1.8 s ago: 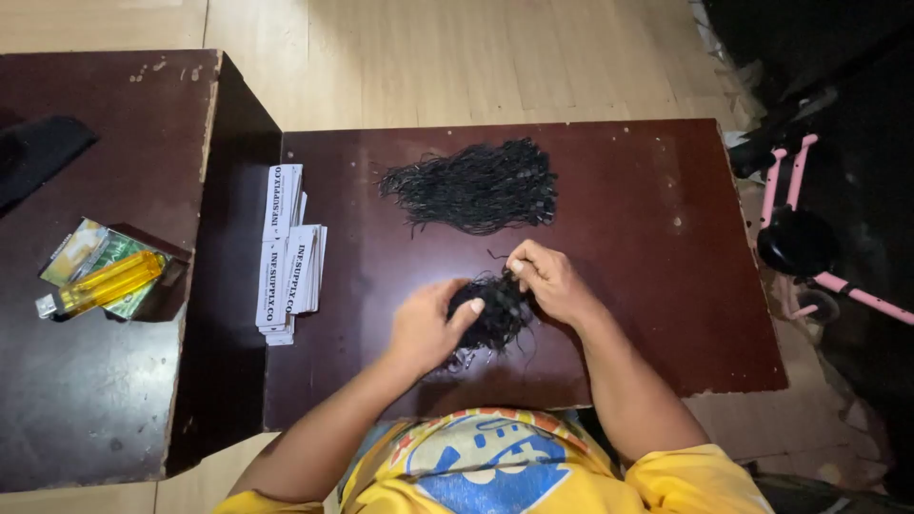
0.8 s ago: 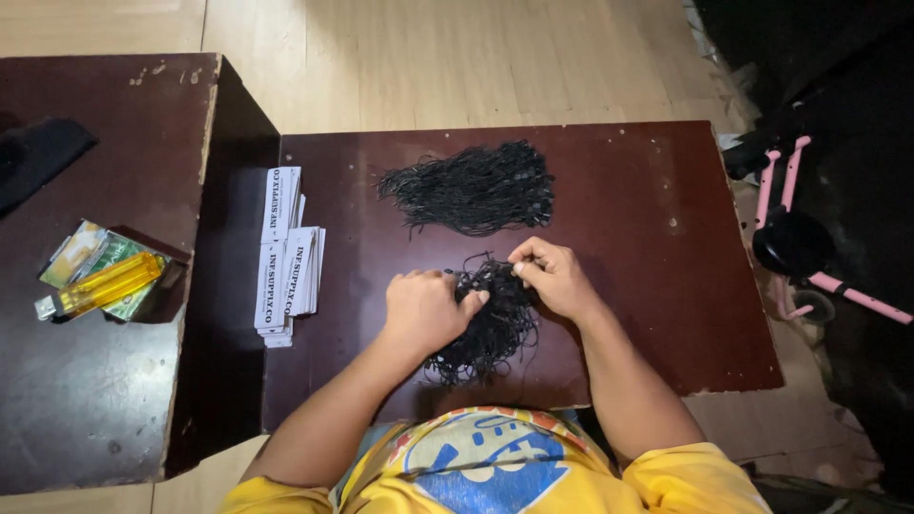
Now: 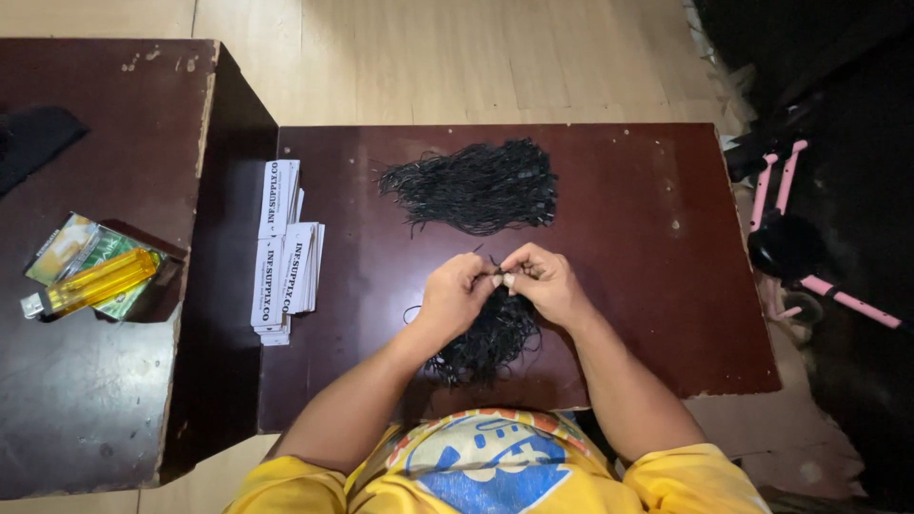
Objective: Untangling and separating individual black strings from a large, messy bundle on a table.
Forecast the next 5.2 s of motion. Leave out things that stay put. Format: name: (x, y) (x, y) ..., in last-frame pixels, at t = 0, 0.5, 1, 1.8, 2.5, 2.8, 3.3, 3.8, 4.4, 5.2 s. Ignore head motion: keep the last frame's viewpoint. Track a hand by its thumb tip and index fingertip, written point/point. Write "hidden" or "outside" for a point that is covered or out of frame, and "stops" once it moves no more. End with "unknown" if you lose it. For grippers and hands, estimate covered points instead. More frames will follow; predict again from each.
single black string: hidden hidden hidden hidden hidden hidden (522, 258) (508, 254) (484, 240) (485, 233)
left hand: (499, 280)/(494, 275) (500, 293)/(503, 269) (494, 281)/(494, 258) (491, 277)/(492, 275) (495, 286)/(497, 288) (500, 295)/(503, 283) (471, 272)/(471, 275) (450, 250)/(455, 257) (423, 241)/(416, 241) (460, 265)/(460, 246)
right hand: (508, 280)/(504, 267) (501, 284)/(499, 275) (519, 262)/(518, 260) (493, 291)/(499, 284) (492, 292)/(493, 275) (502, 276)/(503, 275) (582, 231)/(584, 233) (571, 229)/(574, 227) (541, 240)/(548, 238) (530, 251)/(515, 242)

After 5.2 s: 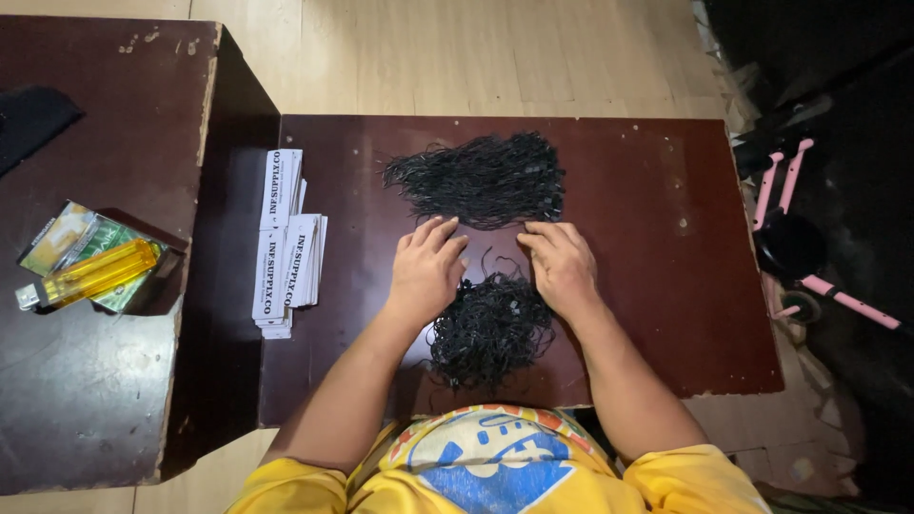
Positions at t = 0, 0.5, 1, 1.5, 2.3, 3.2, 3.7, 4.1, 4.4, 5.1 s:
single black string: hidden hidden hidden hidden (517, 273) (492, 238) (490, 239) (491, 237) (494, 238) (489, 231)
left hand: (465, 260)/(465, 241) (495, 296)/(488, 280) (494, 281)/(494, 280) (482, 273)/(484, 265) (508, 306)/(509, 299) (431, 238)/(426, 237) (431, 239)/(425, 240) (427, 236)/(420, 236) (433, 237)/(433, 231) (476, 265)/(467, 245)
right hand: (535, 247)/(520, 238) (512, 284)/(507, 284) (508, 282)/(504, 280) (493, 284)/(495, 283) (536, 249)/(527, 242) (554, 232)/(553, 229) (550, 239)/(551, 235) (548, 238)/(551, 231) (555, 235)/(556, 227) (525, 254)/(519, 238)

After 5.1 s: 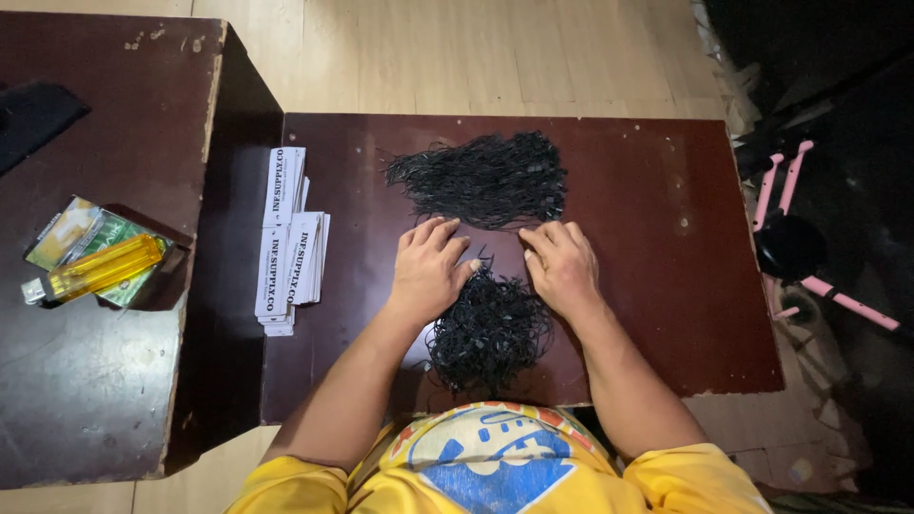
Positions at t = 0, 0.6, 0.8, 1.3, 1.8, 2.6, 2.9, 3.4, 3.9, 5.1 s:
left hand: (478, 262)/(468, 242) (478, 271)/(472, 268) (475, 282)/(469, 277) (431, 237)/(435, 232) (456, 267)/(451, 272) (492, 280)/(490, 265) (488, 281)/(489, 259) (500, 286)/(502, 269) (489, 278)/(488, 275) (491, 277)/(487, 280)
right hand: (527, 252)/(520, 236) (518, 260)/(506, 247) (501, 274)/(490, 266) (500, 277)/(503, 275) (498, 276)/(509, 276) (496, 280)/(489, 270) (495, 278)/(490, 276) (496, 280)/(499, 277) (498, 280)/(498, 277) (494, 277)/(493, 270)

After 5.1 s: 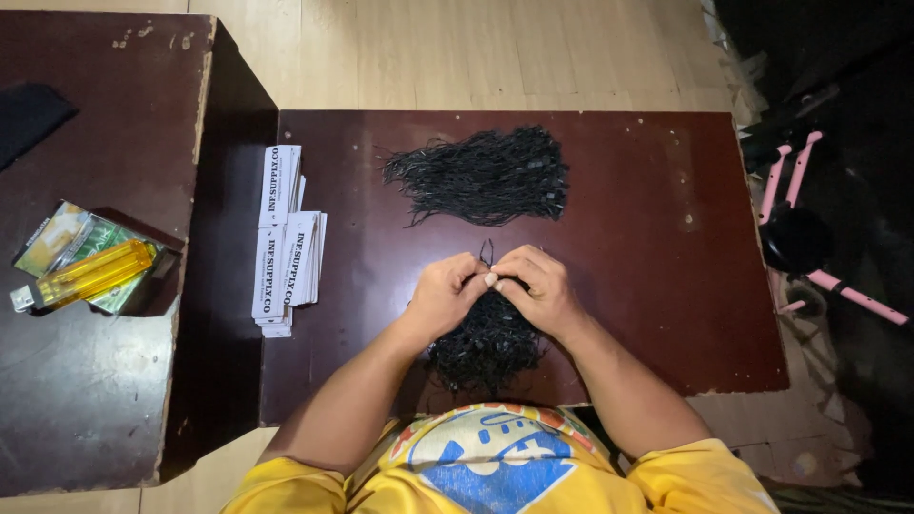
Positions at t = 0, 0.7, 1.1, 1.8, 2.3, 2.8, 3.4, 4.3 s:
single black string: hidden hidden (513, 261) (495, 229) (498, 228) (493, 225) hidden hidden
left hand: (491, 278)/(487, 280) (494, 281)/(489, 282) (492, 279)/(485, 281) (428, 231)/(422, 231) (438, 236)/(439, 228) (460, 249)/(468, 235) (470, 269)/(472, 263) (472, 265)/(473, 260)
right hand: (494, 278)/(492, 271) (494, 277)/(494, 278) (533, 240)/(532, 242) (561, 220)/(565, 222) (562, 227)/(561, 219) (530, 246)/(519, 235) (500, 274)/(497, 264) (506, 268)/(509, 271)

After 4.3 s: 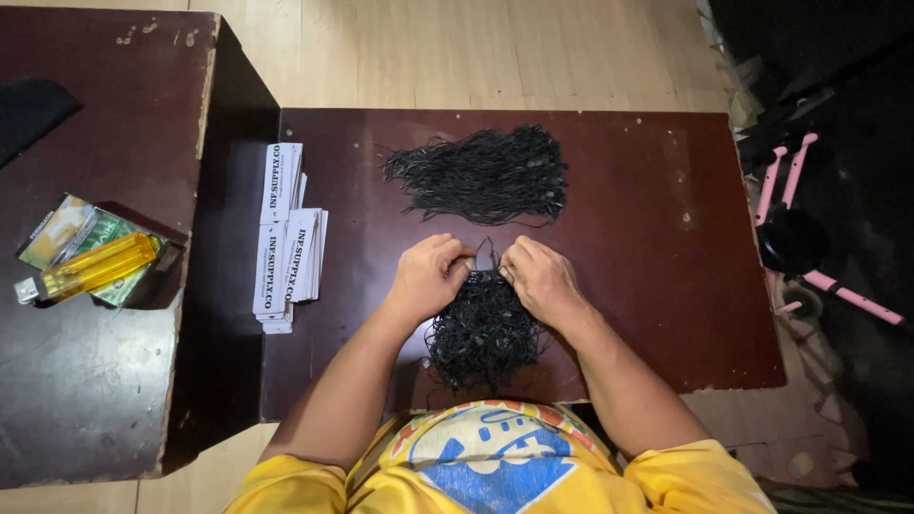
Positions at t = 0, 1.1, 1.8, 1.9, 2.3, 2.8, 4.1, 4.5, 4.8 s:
left hand: (472, 262)/(472, 257) (471, 261)/(472, 257) (471, 261)/(471, 258) (471, 261)/(472, 258) (472, 261)/(473, 257) (490, 276)/(489, 242) (430, 228)/(425, 230) (423, 229)/(425, 223) (460, 257)/(465, 250)
right hand: (505, 265)/(509, 268) (499, 269)/(504, 269) (497, 269)/(511, 270) (496, 265)/(510, 268) (506, 258)/(505, 254) (494, 273)/(494, 272) (551, 226)/(548, 221) (573, 224)/(565, 219) (538, 253)/(525, 254)

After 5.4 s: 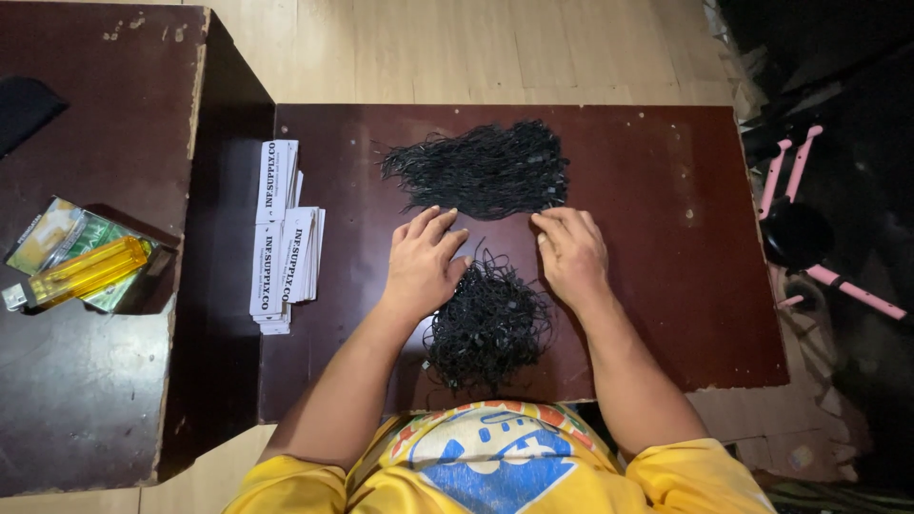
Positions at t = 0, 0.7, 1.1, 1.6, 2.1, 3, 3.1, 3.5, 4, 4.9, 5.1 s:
left hand: (469, 259)/(465, 235) (462, 249)/(472, 236) (465, 256)/(469, 253) (427, 229)/(437, 217) (414, 233)/(420, 232) (444, 269)/(446, 275) (447, 272)/(455, 275) (391, 225)/(394, 220) (453, 250)/(465, 237) (481, 276)/(482, 256) (478, 274)/(478, 257)
right hand: (542, 236)/(534, 220) (521, 246)/(512, 236) (502, 306)/(508, 297) (513, 275)/(516, 280) (513, 278)/(505, 273) (514, 268)/(511, 266) (514, 267)/(513, 266) (525, 253)/(514, 249) (518, 257)/(511, 246) (490, 255)/(487, 250) (492, 261)/(494, 259)

